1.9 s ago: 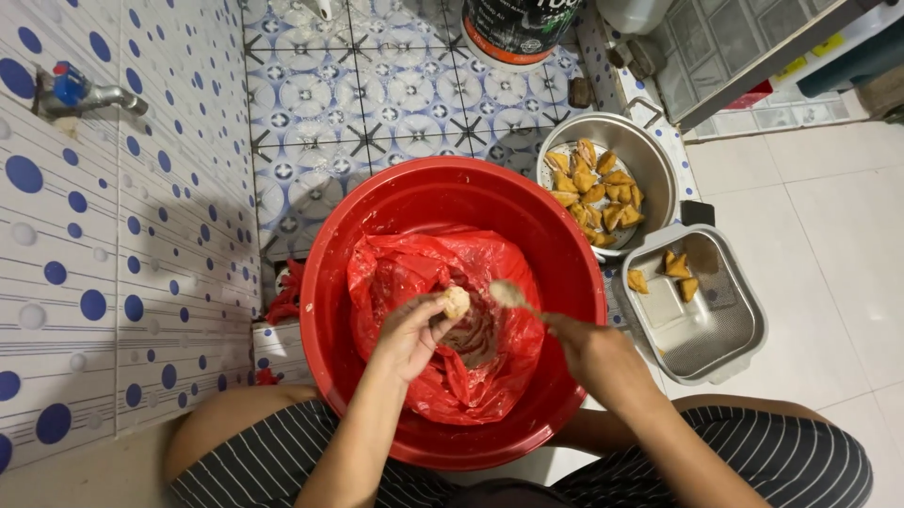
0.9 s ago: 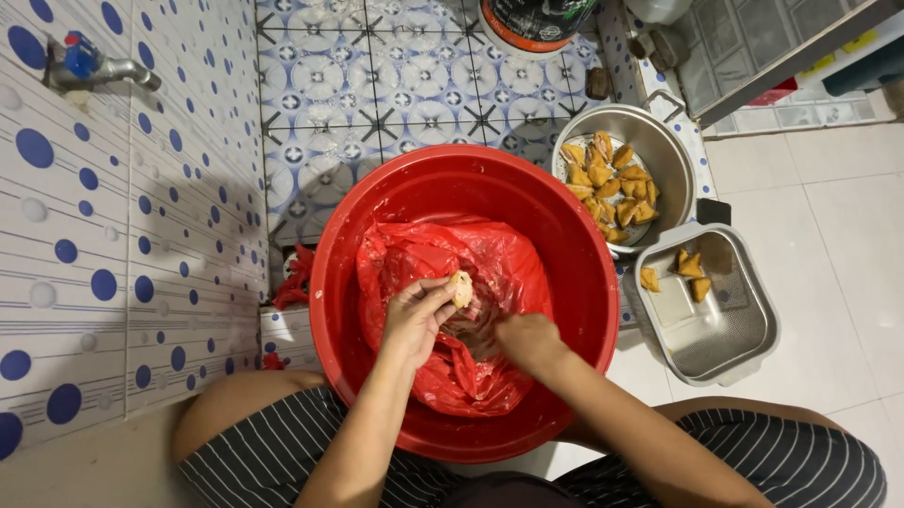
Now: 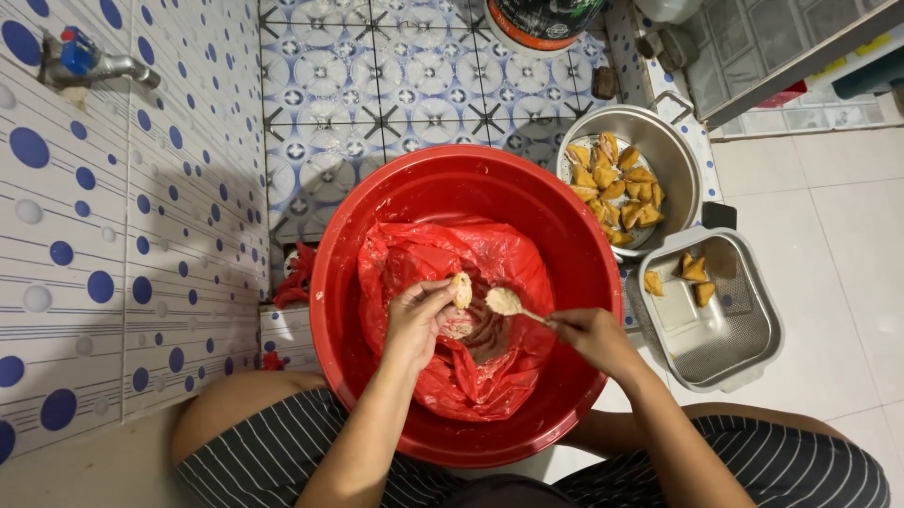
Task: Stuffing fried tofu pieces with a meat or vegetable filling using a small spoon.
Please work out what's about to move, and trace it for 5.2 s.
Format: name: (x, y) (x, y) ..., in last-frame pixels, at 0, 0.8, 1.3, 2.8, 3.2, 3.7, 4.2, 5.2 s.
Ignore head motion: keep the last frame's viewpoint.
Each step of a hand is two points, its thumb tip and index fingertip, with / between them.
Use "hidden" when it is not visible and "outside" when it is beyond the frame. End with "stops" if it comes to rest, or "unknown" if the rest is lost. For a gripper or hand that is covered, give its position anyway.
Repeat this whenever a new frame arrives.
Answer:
small metal spoon: (514, 306) (487, 323) (472, 332) (518, 301) (512, 307) (513, 305) (499, 287) (667, 150)
fried tofu triangle: (460, 291) (450, 282) (448, 282) (460, 290) (480, 312) (485, 321) (504, 338) (660, 194)
left hand: (453, 290)/(449, 283) (445, 282)/(438, 276) (444, 283)/(438, 277) (450, 290)/(446, 285) (474, 305)/(472, 294) (477, 317)/(476, 308) (492, 331)/(495, 324) (467, 297)/(474, 289)
right hand: (552, 327)/(545, 317) (497, 352)/(499, 358) (504, 341)/(498, 337) (557, 340)/(547, 323) (552, 334)/(544, 326) (561, 340)/(546, 322) (524, 324)/(516, 314) (651, 183)/(652, 185)

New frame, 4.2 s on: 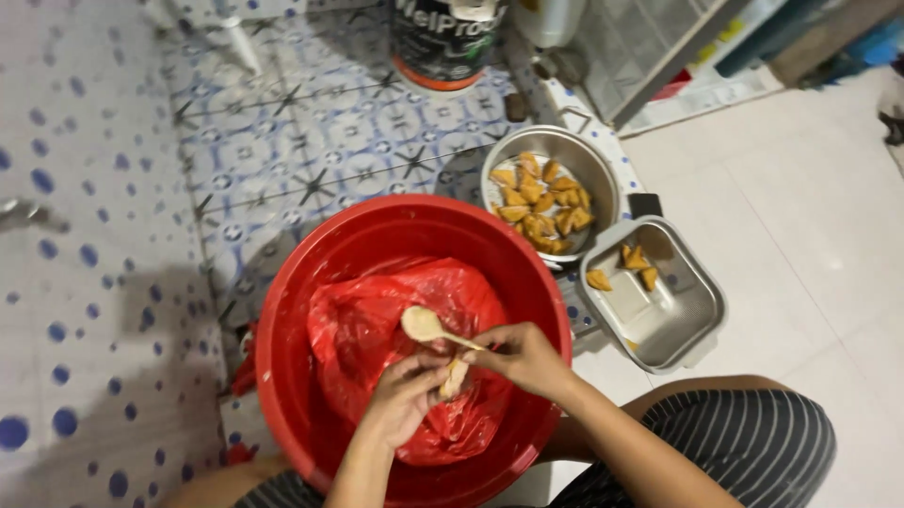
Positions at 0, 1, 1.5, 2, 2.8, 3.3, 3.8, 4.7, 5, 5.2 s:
small metal spoon: (435, 330) (567, 165) (551, 172) (655, 246) (675, 250) (489, 269) (454, 291) (461, 275) (448, 287) hidden
fried tofu triangle: (453, 377) (571, 205) hidden hidden hidden hidden hidden hidden hidden hidden
fried tofu triangle: (599, 281) (599, 281) (599, 281) (599, 281) (621, 255) (448, 317) (432, 336) (434, 345) (415, 337) (403, 331)
left hand: (444, 372)/(446, 364) (415, 344)/(422, 333) (409, 346)/(414, 336) (412, 348)/(418, 337) (413, 345)/(417, 332) (438, 350)/(429, 324) (430, 350)/(416, 334) (427, 351)/(426, 339) (412, 346)/(407, 335) (401, 338)/(396, 329)
right hand: (466, 360)/(458, 352) (561, 197)/(563, 198) (537, 202)/(537, 200) (622, 277)/(634, 268) (619, 267)/(635, 265) (463, 323)/(493, 329) (446, 350)/(465, 351) (444, 341)/(468, 337) (445, 338)/(464, 346) (473, 351)/(465, 352)

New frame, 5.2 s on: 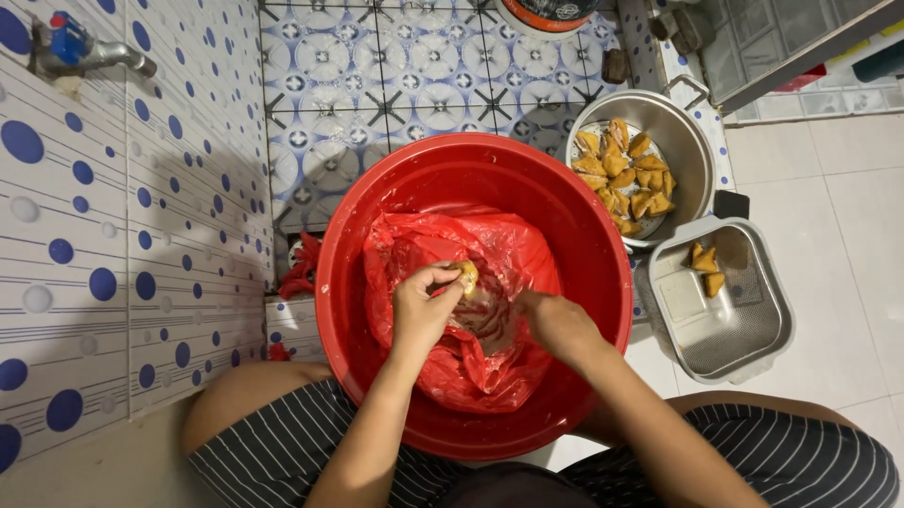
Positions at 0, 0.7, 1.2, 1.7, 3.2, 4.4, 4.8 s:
small metal spoon: hidden hidden hidden (505, 345) (504, 317) (512, 321) (544, 287)
fried tofu triangle: (466, 277) (468, 281) (471, 280) (472, 281) (487, 301) (492, 311) (487, 306)
left hand: (466, 284)/(462, 273) (469, 286)/(465, 276) (470, 287)/(466, 277) (470, 286)/(465, 277) (468, 301)/(476, 299) (479, 308)/(480, 299) (474, 301)/(471, 295)
right hand: (530, 313)/(519, 312) (510, 332)/(512, 341) (521, 350)/(515, 354) (539, 346)/(537, 344) (547, 355)/(536, 341) (565, 353)/(548, 337) (588, 333)/(578, 315)

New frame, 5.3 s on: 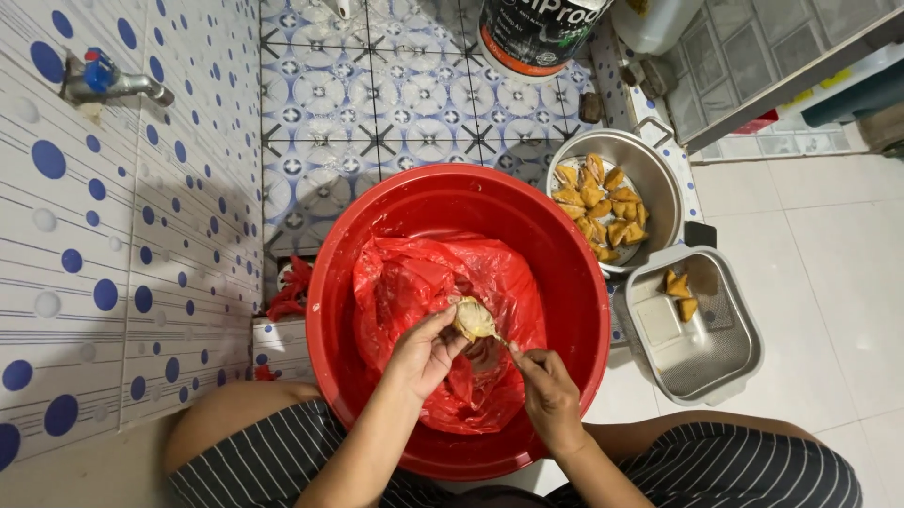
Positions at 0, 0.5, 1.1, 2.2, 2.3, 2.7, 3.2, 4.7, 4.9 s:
small metal spoon: (484, 326) (526, 322) (497, 330) (504, 295) (494, 291) (505, 270) (647, 213) (711, 280) (713, 281)
fried tofu triangle: (468, 319) (450, 297) (473, 306) (487, 339) (486, 343) (505, 313) hidden (630, 246) (630, 246)
left hand: (452, 313)/(457, 305) (432, 296)/(436, 289) (465, 315)/(457, 301) (480, 314)/(487, 320) (481, 328)/(488, 319) (474, 309)/(499, 316) (453, 312)/(462, 306) stops
right hand: (521, 369)/(514, 348) (553, 377)/(549, 353) (538, 365)/(527, 348) (522, 336)/(523, 309) (515, 343)/(506, 315) (530, 317)/(523, 297) (645, 236)/(650, 236) (670, 297)/(685, 306) (682, 306)/(686, 307)

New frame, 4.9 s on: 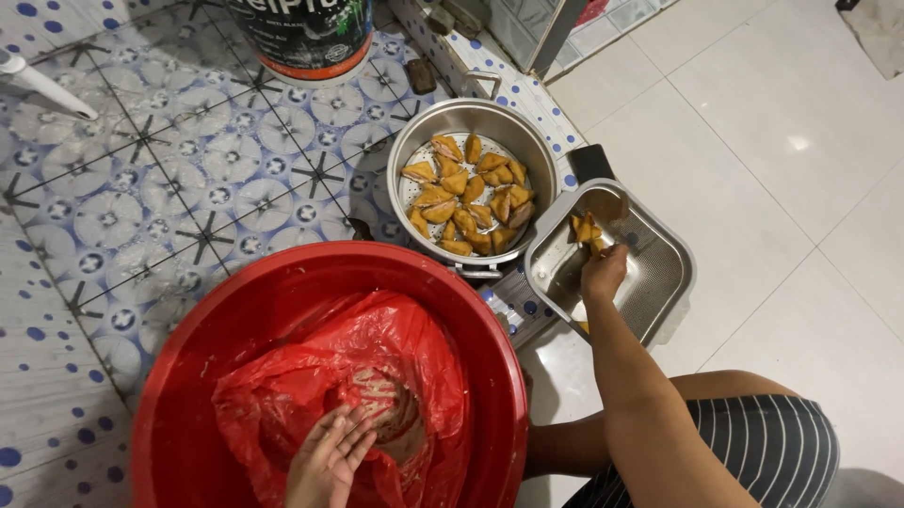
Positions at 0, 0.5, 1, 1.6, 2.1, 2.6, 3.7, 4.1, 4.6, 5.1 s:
small metal spoon: (616, 214) (600, 177) (387, 375) (359, 388) (350, 395) (359, 382) hidden hidden (394, 420) (380, 417)
fried tofu triangle: (596, 247) (531, 205) (355, 443) (354, 473) (337, 459) (346, 458) (319, 434) (318, 436) (318, 433) (325, 431)
left hand: (339, 422)/(348, 406) (335, 418)/(342, 401) (358, 452)/(347, 408) (366, 461)/(353, 425) (348, 454)/(334, 432) (342, 453)/(337, 419) (314, 440)/(302, 421) (312, 441)/(303, 422) (313, 438)/(304, 420) (319, 435)/(312, 411)
right hand: (598, 254)/(602, 254) (541, 227)/(567, 225) (380, 448)/(381, 443) (349, 494)/(385, 465) (346, 478)/(374, 478) (358, 460)/(382, 465) (421, 425)/(427, 428) (410, 460)/(407, 465) (428, 412)/(422, 403) (428, 429)/(425, 417)

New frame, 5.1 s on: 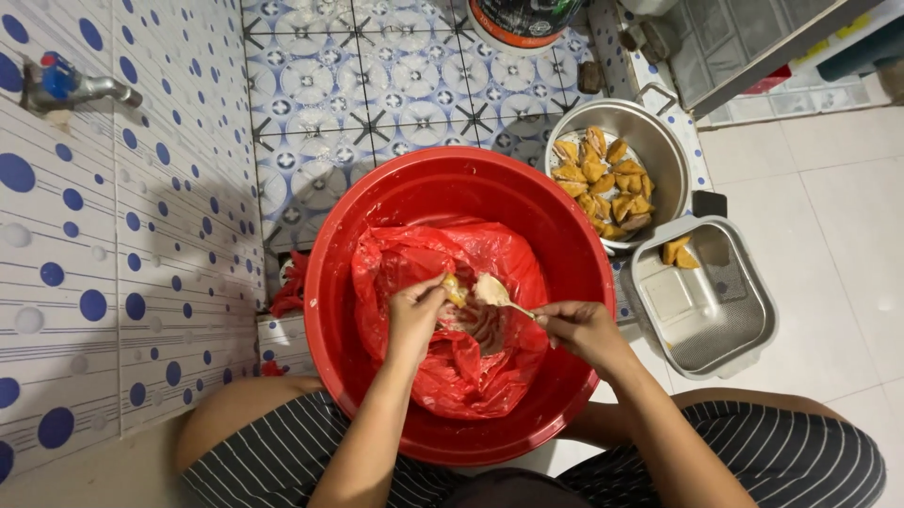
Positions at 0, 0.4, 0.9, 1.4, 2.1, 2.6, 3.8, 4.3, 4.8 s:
small metal spoon: (501, 298) (497, 296) (487, 307) (497, 318) (537, 306) (500, 330) (496, 322) (523, 304) (509, 318)
fried tofu triangle: (453, 289) (467, 301) (467, 300) (469, 312) (461, 293) (480, 310) (472, 310) (466, 297) (483, 329)
left hand: (450, 289)/(445, 273) (458, 295)/(458, 287) (449, 295)/(453, 295) (456, 303)/(464, 300) (445, 294)/(450, 280) (470, 314)/(469, 299) (457, 303)/(463, 300) (450, 296)/(457, 286) (476, 320)/(474, 307)
right hand: (540, 320)/(535, 314) (531, 326)/(524, 314) (535, 345)/(519, 326) (551, 354)/(533, 336) (574, 352)/(567, 329) (544, 356)/(530, 341) (536, 361)/(526, 345) (558, 349)/(551, 328) (556, 352)/(540, 333)

